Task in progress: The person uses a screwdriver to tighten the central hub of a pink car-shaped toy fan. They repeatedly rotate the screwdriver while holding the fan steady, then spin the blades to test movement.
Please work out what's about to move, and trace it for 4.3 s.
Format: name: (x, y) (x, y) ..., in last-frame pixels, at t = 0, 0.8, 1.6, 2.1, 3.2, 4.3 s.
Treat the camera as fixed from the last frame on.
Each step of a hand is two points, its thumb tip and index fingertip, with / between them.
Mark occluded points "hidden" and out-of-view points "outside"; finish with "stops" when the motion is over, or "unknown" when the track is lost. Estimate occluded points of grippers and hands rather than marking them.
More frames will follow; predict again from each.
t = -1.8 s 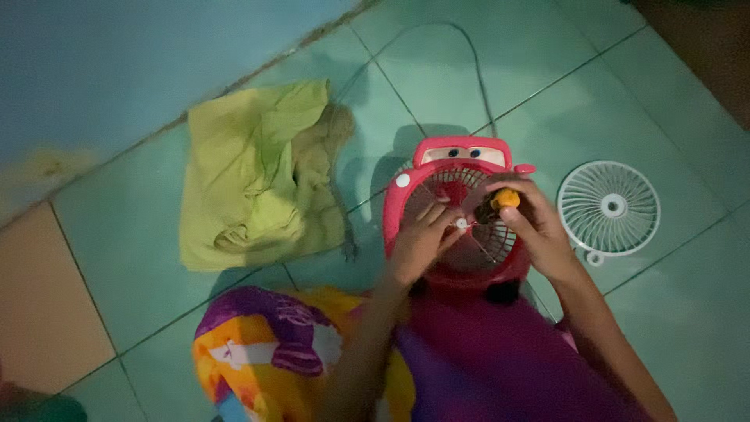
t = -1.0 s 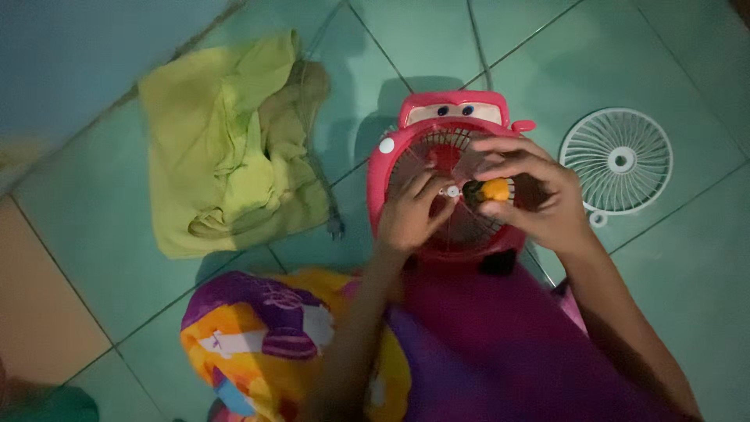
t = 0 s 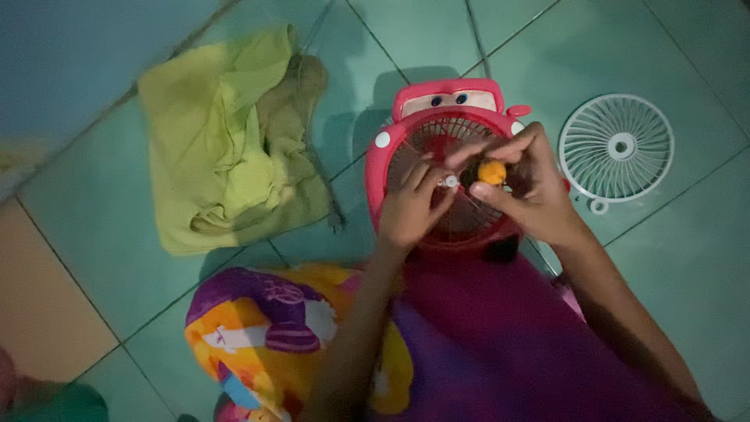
black and orange screwdriver: (484, 173) (500, 173) (499, 182) (492, 169) (493, 168) (505, 171)
right hand: (473, 185)/(497, 153) (483, 191)/(509, 159) (483, 189)/(520, 164) (507, 183)/(490, 155) (469, 176)/(506, 145) (490, 172)/(521, 155)

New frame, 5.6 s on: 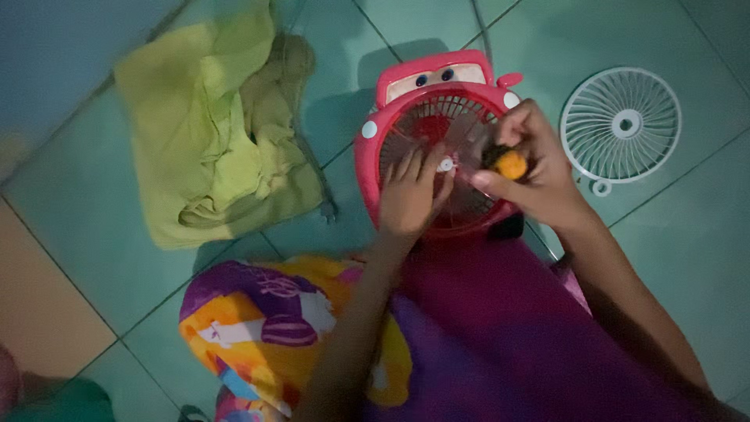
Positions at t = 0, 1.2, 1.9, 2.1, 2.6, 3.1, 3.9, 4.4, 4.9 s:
black and orange screwdriver: (499, 162) (490, 146) (504, 149) (492, 146) (502, 140) (498, 136) (493, 148) (477, 166) (501, 143)
left hand: (449, 171)/(437, 142) (450, 172)/(438, 131) (449, 170)/(426, 142) (456, 175)/(443, 153) (451, 175)/(435, 147) (454, 177)/(436, 152) (453, 168)/(432, 133) (449, 181)/(413, 134) (450, 174)/(440, 154)
right hand: (473, 171)/(502, 138) (521, 151)/(507, 126) (539, 146)/(528, 124) (503, 154)/(495, 130) (524, 139)/(520, 109) (483, 150)/(514, 122) (505, 157)/(483, 136) (464, 186)/(489, 143) (503, 154)/(509, 121)

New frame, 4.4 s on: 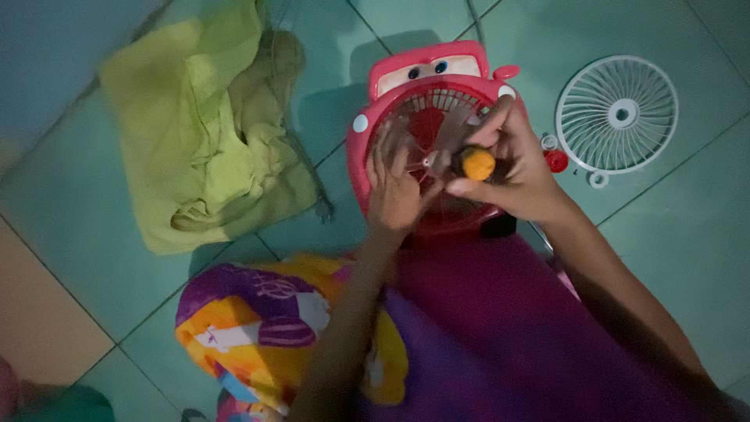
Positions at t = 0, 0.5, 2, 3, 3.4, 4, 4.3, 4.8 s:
black and orange screwdriver: (468, 163) (495, 137) (484, 157) (470, 150) (468, 165) (509, 149) (522, 156) (459, 191)
left hand: (443, 179)/(405, 133) (443, 172)/(432, 152) (443, 176)/(436, 148) (447, 172)/(433, 156) (452, 176)/(435, 149) (447, 174)/(413, 135) (447, 173)/(409, 132) (443, 177)/(414, 146)
right hand: (456, 183)/(479, 140) (494, 150)/(499, 117) (488, 148)/(515, 116) (494, 121)/(487, 94) (468, 172)/(497, 128) (466, 168)/(460, 134) (460, 166)/(494, 128) (460, 183)/(496, 148)

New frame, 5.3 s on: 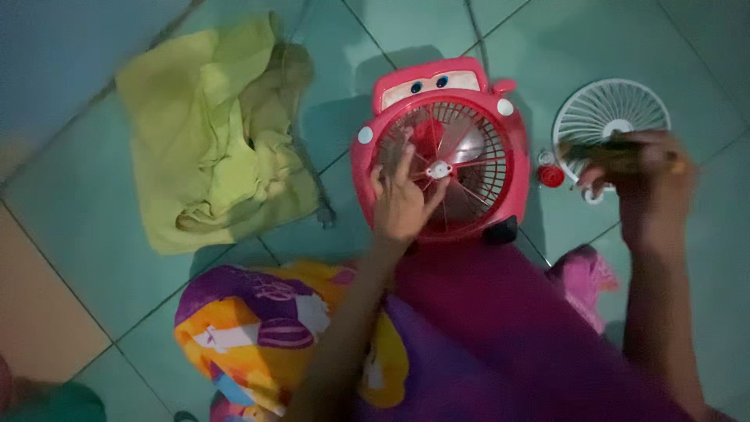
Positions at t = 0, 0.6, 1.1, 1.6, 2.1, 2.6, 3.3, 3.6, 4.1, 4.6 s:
black and orange screwdriver: (609, 156) (660, 235) (632, 235) (632, 235) (632, 235) (632, 235) (632, 235) (632, 235) (632, 235) (639, 229)
small metal screw: hidden hidden hidden hidden (533, 173) (432, 168) (473, 183) (488, 185) (457, 173) (445, 171)
left hand: (447, 180)/(410, 140) (448, 177)/(436, 157) (444, 181)/(440, 154) (454, 180)/(437, 141) (456, 187)/(440, 152) (444, 182)/(430, 153) (468, 195)/(466, 174) (479, 192)/(477, 179) (448, 177)/(453, 168) (437, 173)/(443, 169)
right hand: (637, 151)/(612, 147) (643, 229)/(656, 237) (580, 206)/(591, 195) (582, 206)/(585, 194) (537, 181)/(548, 175) (440, 177)/(439, 164) (480, 185)/(480, 181) (498, 186)/(488, 184) (632, 218)/(670, 223) (626, 231)/(624, 224)

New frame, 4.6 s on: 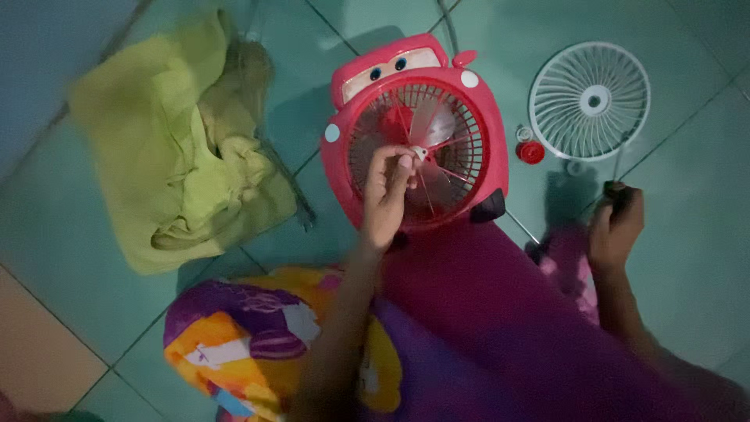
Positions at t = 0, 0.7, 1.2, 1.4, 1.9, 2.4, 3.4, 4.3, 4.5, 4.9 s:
black and orange screwdriver: (618, 199) (487, 206) (460, 201) (460, 202) (462, 199) (449, 213) (521, 151) (458, 143) (490, 141) (555, 152)
left hand: (405, 162)/(411, 157) (404, 158)/(411, 154) (390, 168)/(402, 158) (399, 166)/(408, 158) (400, 164)/(414, 156) (396, 156)/(413, 149) (409, 173)/(397, 150) (394, 163)/(375, 151) (376, 155)/(370, 152) (355, 161)/(320, 135)
right hand: (608, 200)/(606, 192) (474, 206)/(498, 205) (452, 202)/(463, 193) (455, 206)/(452, 178) (460, 208)/(455, 183) (433, 221)/(446, 226) (556, 134)/(560, 128) (488, 121)/(512, 104) (534, 117)/(547, 102) (615, 104)/(606, 113)

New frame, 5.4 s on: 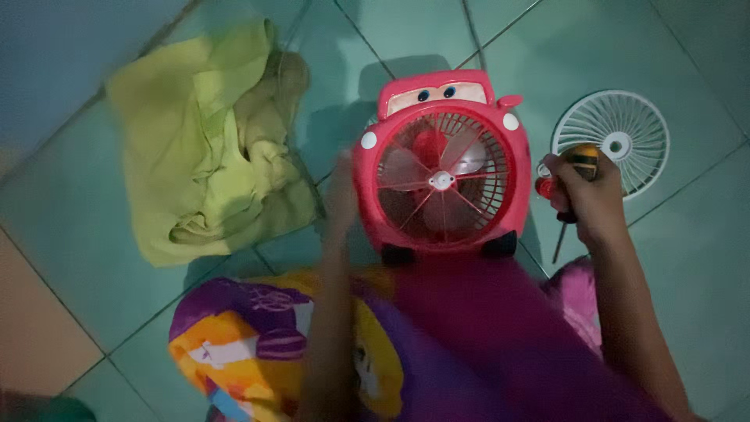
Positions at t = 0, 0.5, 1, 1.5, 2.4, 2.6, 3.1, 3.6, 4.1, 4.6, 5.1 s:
black and orange screwdriver: (574, 193) (580, 158) (575, 155) (553, 155) (549, 184) (552, 184) (537, 179) (556, 150) (520, 143) (508, 136) (490, 140)
small metal screw: hidden hidden hidden hidden (448, 203) (449, 203) (429, 199) (451, 173) (433, 179) stops
left hand: (349, 150)/(371, 149) (384, 99)/(395, 96) (387, 106)/(395, 103) (377, 174)/(379, 154) (433, 206)/(432, 191) (434, 206)/(434, 192) (418, 205)/(409, 199) (409, 201)/(395, 167) (426, 191)/(417, 168) (432, 191)/(423, 172) (432, 188)/(425, 175)
right hand: (551, 158)/(561, 162) (581, 121)/(585, 123) (578, 120)/(569, 134) (611, 143)/(581, 135) (613, 169)/(562, 174) (615, 173)/(568, 169) (571, 169)/(539, 165) (608, 134)/(582, 141) (535, 127)/(541, 124) (518, 113)/(526, 115) (475, 130)/(502, 122)

